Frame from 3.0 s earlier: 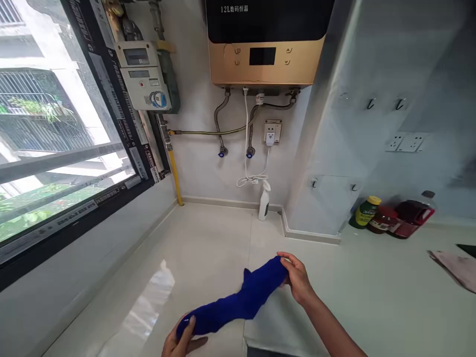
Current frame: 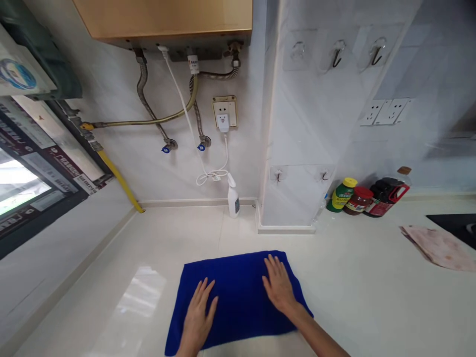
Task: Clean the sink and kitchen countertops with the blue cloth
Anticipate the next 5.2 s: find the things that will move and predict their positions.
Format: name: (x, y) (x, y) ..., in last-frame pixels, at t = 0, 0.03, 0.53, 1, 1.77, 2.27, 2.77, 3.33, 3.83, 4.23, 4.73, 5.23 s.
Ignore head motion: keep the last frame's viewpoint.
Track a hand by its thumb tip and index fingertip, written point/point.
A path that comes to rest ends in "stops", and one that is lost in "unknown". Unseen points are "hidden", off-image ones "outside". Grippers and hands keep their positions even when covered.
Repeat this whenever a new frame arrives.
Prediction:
blue cloth: (238, 298) (238, 299) (246, 318) (177, 312) (212, 268) (253, 287) (229, 292) (160, 336) outside (148, 341) (152, 290) (175, 251)
left hand: (212, 305)/(209, 287) (217, 301)/(212, 282) (229, 321)/(230, 298) (165, 323)/(157, 312) (198, 268)/(196, 254) (249, 307)/(242, 280) (223, 295)/(219, 276) (135, 332)/(133, 314) outside (126, 333)/(104, 336) (146, 267)/(131, 267) (174, 232)/(164, 227)
right hand: (265, 278)/(263, 263) (258, 278)/(256, 262) (261, 321)/(251, 296) (183, 301)/(178, 283) (223, 252)/(220, 242) (271, 295)/(269, 272) unknown

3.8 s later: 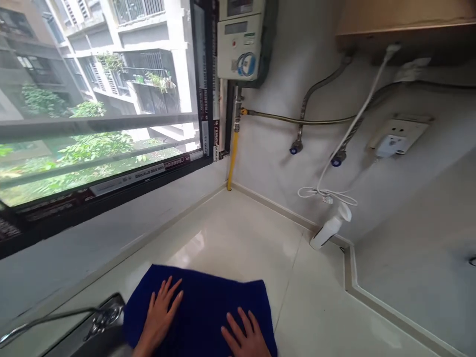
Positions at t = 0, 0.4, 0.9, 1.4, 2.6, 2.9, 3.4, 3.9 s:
blue cloth: (202, 317) (211, 296) (226, 257) (248, 235) (296, 274) (316, 313) outside outside
left hand: (179, 295)/(180, 281) (201, 276)/(188, 265) (224, 233)/(213, 225) (248, 216)/(241, 207) (292, 257)/(295, 245) (299, 284)/(298, 266) unknown

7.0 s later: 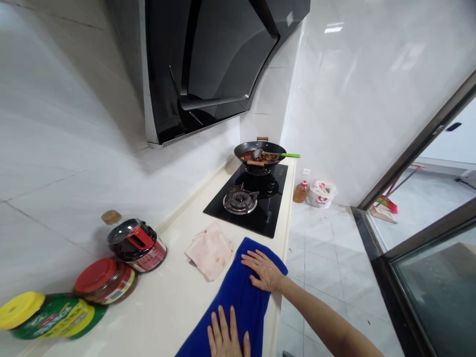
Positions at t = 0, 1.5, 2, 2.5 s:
blue cloth: (239, 302) outside (231, 353) (256, 275)
right hand: (252, 279)/(241, 263) outside outside/(227, 348) (268, 270)/(262, 256)

